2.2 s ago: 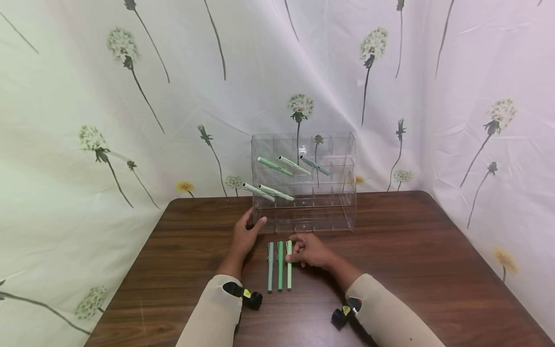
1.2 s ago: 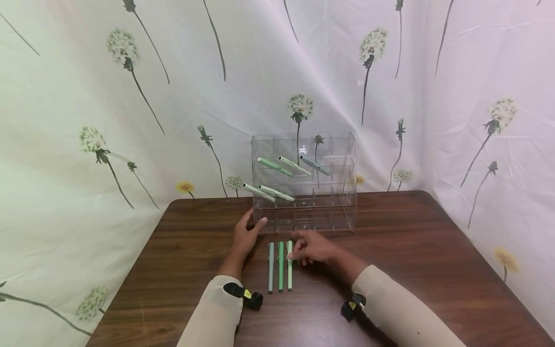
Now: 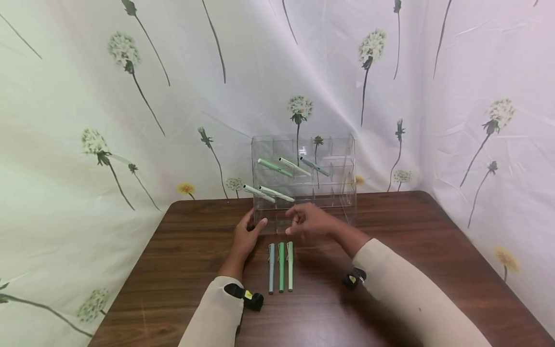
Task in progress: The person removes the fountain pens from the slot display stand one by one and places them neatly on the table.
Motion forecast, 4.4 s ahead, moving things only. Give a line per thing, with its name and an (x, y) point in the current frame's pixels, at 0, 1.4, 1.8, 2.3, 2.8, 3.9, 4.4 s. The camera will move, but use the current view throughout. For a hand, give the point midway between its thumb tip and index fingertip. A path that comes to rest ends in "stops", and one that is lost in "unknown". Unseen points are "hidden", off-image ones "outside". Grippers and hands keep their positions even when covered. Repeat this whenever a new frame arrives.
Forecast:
pale mint fountain pen: (277, 194) (277, 194) (277, 194) (276, 193) (275, 193) (275, 181) (278, 175)
right hand: (275, 223) (266, 194) (263, 193) (261, 194) (261, 194) (261, 182) (263, 177)

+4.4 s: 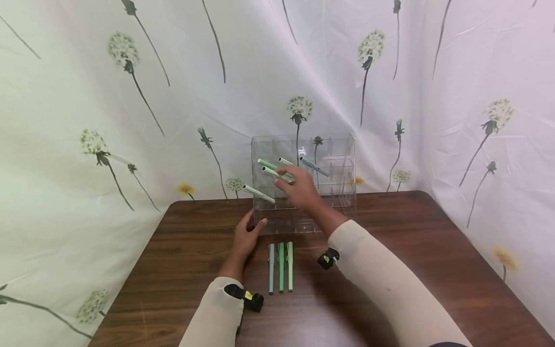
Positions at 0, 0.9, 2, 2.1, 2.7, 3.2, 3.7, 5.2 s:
pale mint fountain pen: (277, 175) (289, 194) (299, 237) (299, 240) (302, 254) (302, 259) (302, 262) (300, 264)
right hand: (263, 177) (276, 197) (282, 220) (283, 222) (286, 236) (286, 242) (285, 245) (285, 247)

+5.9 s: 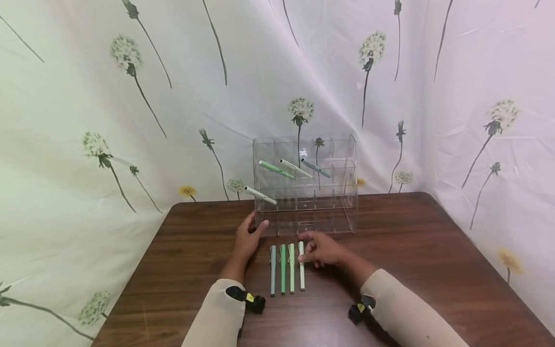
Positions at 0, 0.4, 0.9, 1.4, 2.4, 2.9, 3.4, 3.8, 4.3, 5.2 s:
right hand: (287, 247) (287, 246) (289, 242) (282, 233) (267, 209) (257, 201) (250, 197) (247, 194) stops

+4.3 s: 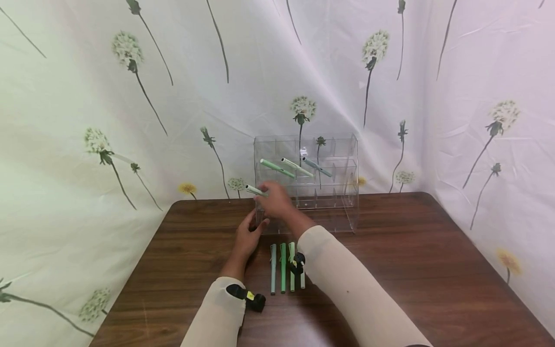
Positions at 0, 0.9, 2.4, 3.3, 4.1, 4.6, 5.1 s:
whitish mint fountain pen: (261, 193) (262, 192) (269, 181) (283, 203) (297, 231) (309, 242) (313, 253)
right hand: (245, 194) (246, 195) (251, 180) (269, 194) (283, 211) (293, 223) (300, 235)

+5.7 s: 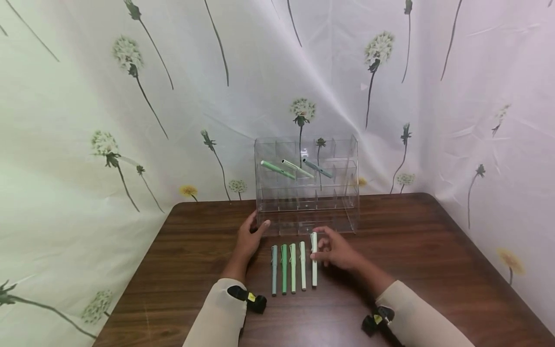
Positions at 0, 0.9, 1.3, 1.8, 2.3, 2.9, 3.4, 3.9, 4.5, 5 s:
right hand: (301, 243) (297, 248) (297, 249) (297, 249) (299, 248) (301, 248) (303, 248) (307, 241) (312, 216) (312, 192)

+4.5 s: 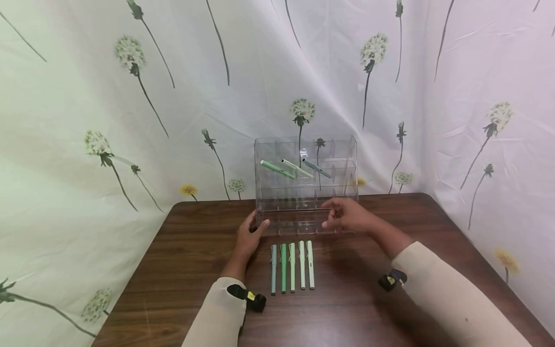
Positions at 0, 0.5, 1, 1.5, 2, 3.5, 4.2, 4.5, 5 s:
gray-blue fountain pen: (317, 169) (317, 169) (317, 169) (317, 169) (315, 168) (314, 161) (316, 150) (317, 152) (323, 169)
right hand: (311, 216) (311, 192) (310, 172) (306, 166) (303, 166) (302, 161) (303, 150) (304, 152) (312, 168)

